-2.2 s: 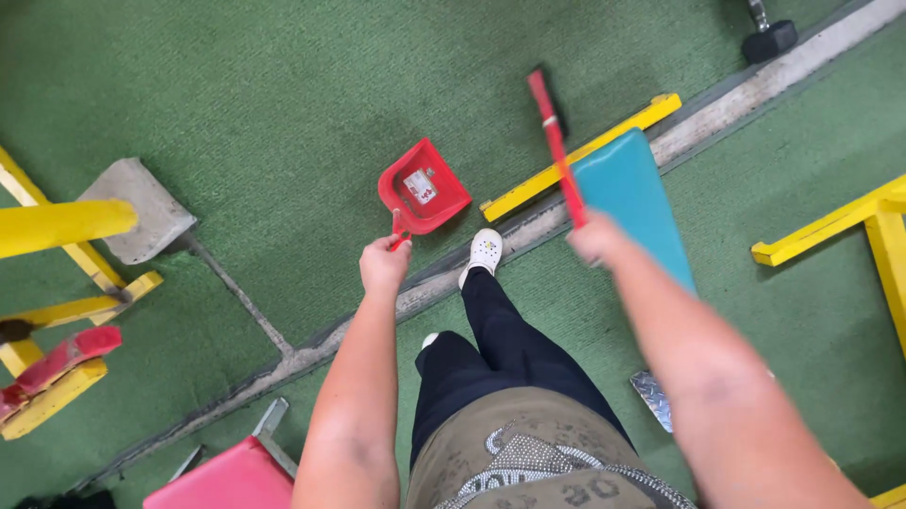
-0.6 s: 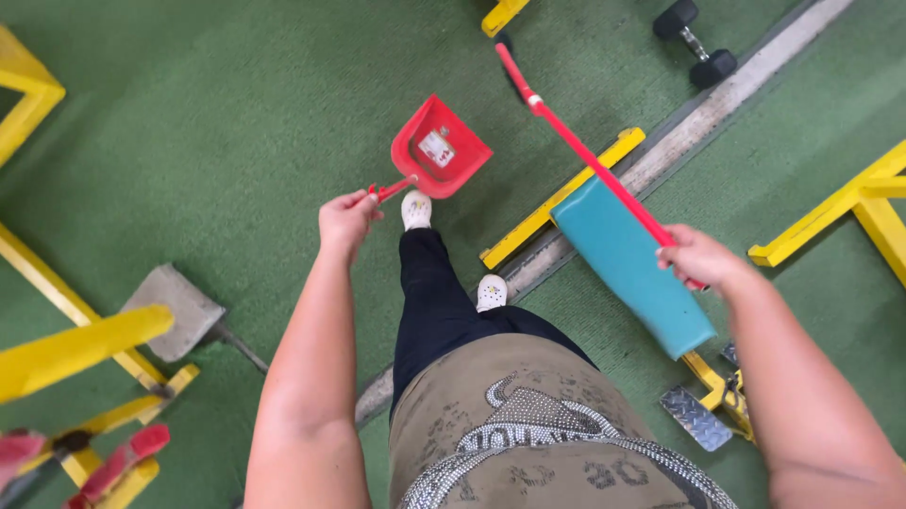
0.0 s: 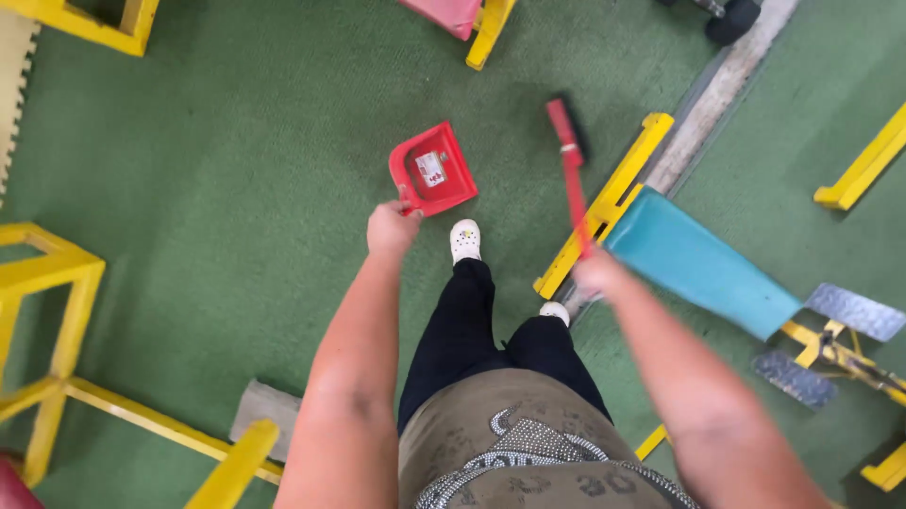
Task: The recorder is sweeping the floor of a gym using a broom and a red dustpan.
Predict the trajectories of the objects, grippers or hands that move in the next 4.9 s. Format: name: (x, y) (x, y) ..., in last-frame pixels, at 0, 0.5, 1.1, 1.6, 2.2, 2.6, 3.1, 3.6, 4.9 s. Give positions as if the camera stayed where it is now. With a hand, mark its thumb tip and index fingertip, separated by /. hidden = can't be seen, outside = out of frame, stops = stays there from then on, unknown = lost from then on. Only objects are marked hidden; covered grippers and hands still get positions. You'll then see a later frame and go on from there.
red long-handled dustpan: (432, 171) (429, 155) (424, 153) (428, 154) (524, 118) (670, 11) outside outside outside
red broom with black bristles: (573, 180) (585, 158) (490, 209) (583, 159) (635, 161) (845, 140) (707, 72) (787, 61) outside
left hand: (421, 215)/(409, 208) (409, 196)/(401, 190) (407, 194)/(399, 190) (398, 206)/(391, 203) (451, 167)/(446, 163) (595, 40)/(582, 42) outside outside outside
right hand: (579, 269)/(575, 257) (642, 256)/(645, 226) (535, 280)/(538, 255) (572, 245)/(577, 231) (692, 274)/(678, 261) (835, 228)/(829, 224) (651, 142)/(665, 141) (788, 138)/(786, 129) (656, 75)/(650, 72)

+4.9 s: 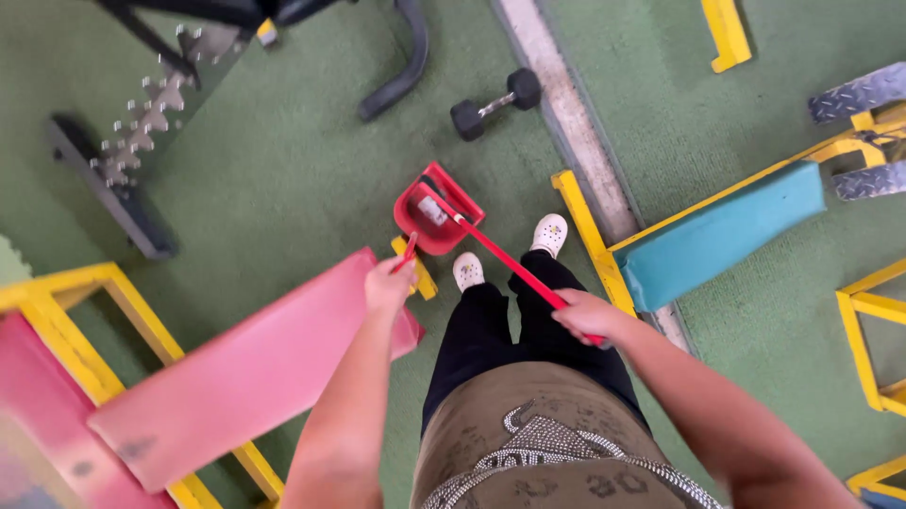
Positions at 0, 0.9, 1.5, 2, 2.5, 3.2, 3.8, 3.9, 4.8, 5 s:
red long-handled dustpan: (435, 211) outside outside outside outside outside outside outside outside outside
red broom with black bristles: (500, 254) (803, 150) (755, 153) outside (705, 47) (822, 96) (783, 39) (795, 81) (829, 106) (823, 124)
left hand: (411, 262)/(406, 258) (645, 4)/(633, 1) outside outside outside outside outside outside outside outside
right hand: (554, 317)/(546, 304) (798, 194)/(798, 201) (728, 181)/(722, 183) (713, 66)/(701, 68) (661, 77)/(666, 81) (784, 129)/(784, 136) (765, 95)/(764, 106) (772, 123)/(773, 140) (799, 140)/(794, 142) (792, 149)/(793, 154)

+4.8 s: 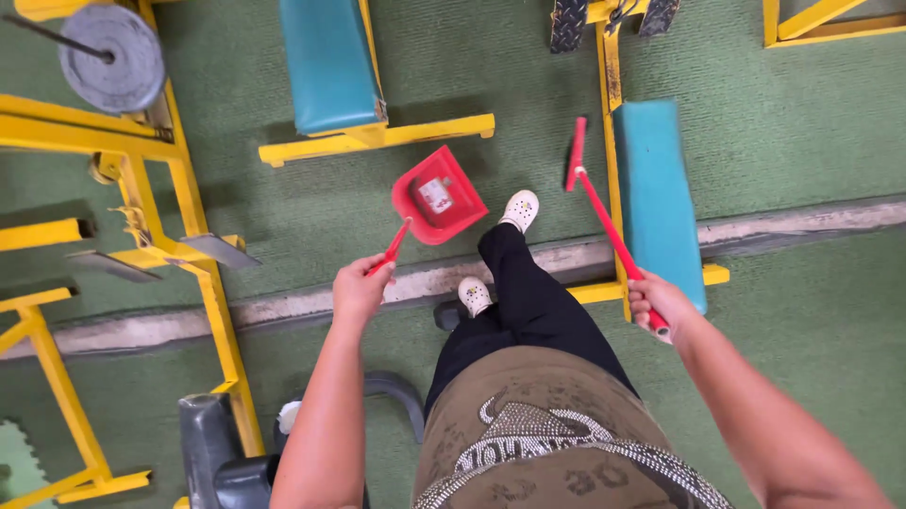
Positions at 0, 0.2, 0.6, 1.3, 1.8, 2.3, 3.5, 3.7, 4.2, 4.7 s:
red long-handled dustpan: (437, 197) (490, 134) (552, 16) outside outside outside outside outside outside outside
red broom with black bristles: (606, 222) (614, 204) (622, 193) (593, 247) (513, 87) (581, 195) (544, 84) (591, 114) (492, 26) outside
left hand: (390, 264)/(386, 256) (420, 201)/(415, 194) (482, 61)/(476, 58) outside outside outside outside outside outside outside
right hand: (631, 283)/(627, 268) (627, 246)/(634, 253) (632, 225)/(636, 234) (581, 280)/(577, 288) (501, 158)/(515, 130) (565, 210)/(567, 217) (554, 152)/(555, 152) (579, 163)/(578, 173) (487, 86)/(489, 84) outside

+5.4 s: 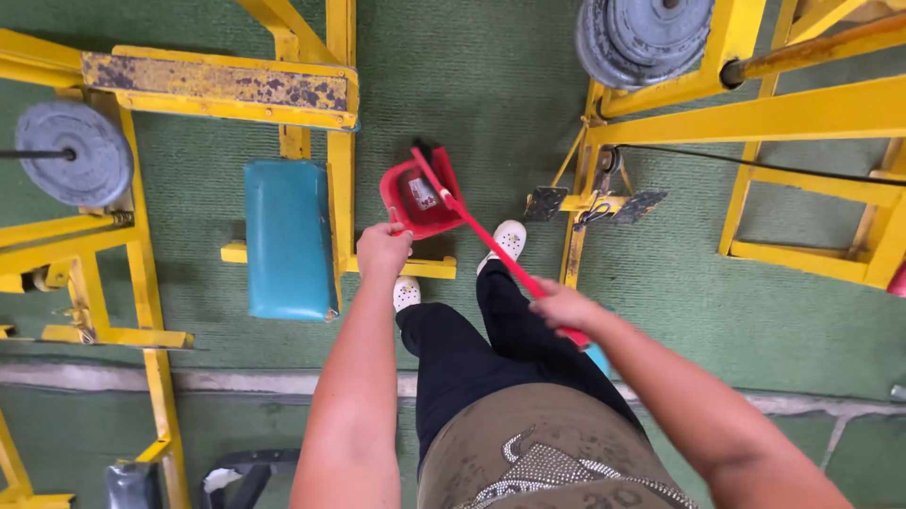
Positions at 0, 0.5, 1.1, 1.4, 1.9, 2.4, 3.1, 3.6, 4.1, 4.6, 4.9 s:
red long-handled dustpan: (420, 195) (422, 197) (421, 221) (423, 225) (414, 239) (401, 253) (362, 214) (356, 218) (353, 226) (365, 244) (370, 260)
red broom with black bristles: (488, 240) (531, 222) (584, 127) (498, 240) (531, 149) (485, 222) (462, 153) (471, 28) (435, 177) (463, 84) (464, 214)
left hand: (408, 233)/(402, 228) (410, 241)/(404, 238) (405, 270)/(399, 268) (413, 276)/(407, 274) (416, 300)/(411, 297) (396, 309)/(397, 305) (380, 248)/(384, 249) (378, 248)/(378, 252) (378, 248)/(378, 251) (401, 263)/(397, 262) (411, 277)/(407, 276)
right hand: (534, 309)/(531, 277) (550, 291)/(551, 261) (608, 197)/(611, 167) (543, 296)/(540, 258) (570, 223)/(561, 205) (578, 291)/(561, 256) (526, 194)/(508, 157) (549, 53)/(540, 45) (524, 192)/(495, 164) (512, 121)/(505, 103) (538, 218)/(511, 198)

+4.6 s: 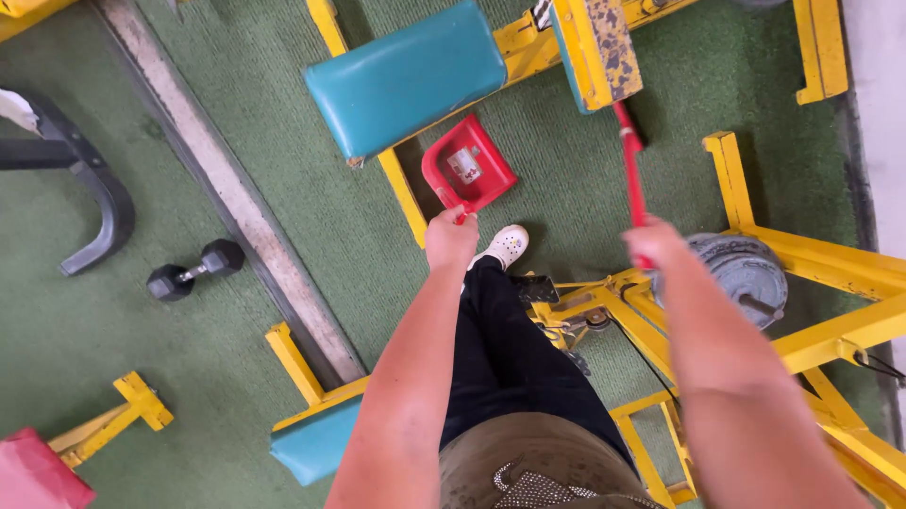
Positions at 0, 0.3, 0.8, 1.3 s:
red long-handled dustpan: (467, 168) (453, 181) (447, 233) (457, 254)
red broom with black bristles: (633, 178) (525, 238) (561, 216) (488, 168)
left hand: (472, 214)/(462, 207) (460, 229)/(451, 222) (429, 291)/(433, 286) (488, 316)/(486, 311)
right hand: (624, 236)/(631, 221) (562, 304)/(561, 271) (620, 280)/(613, 233) (541, 191)/(543, 188)

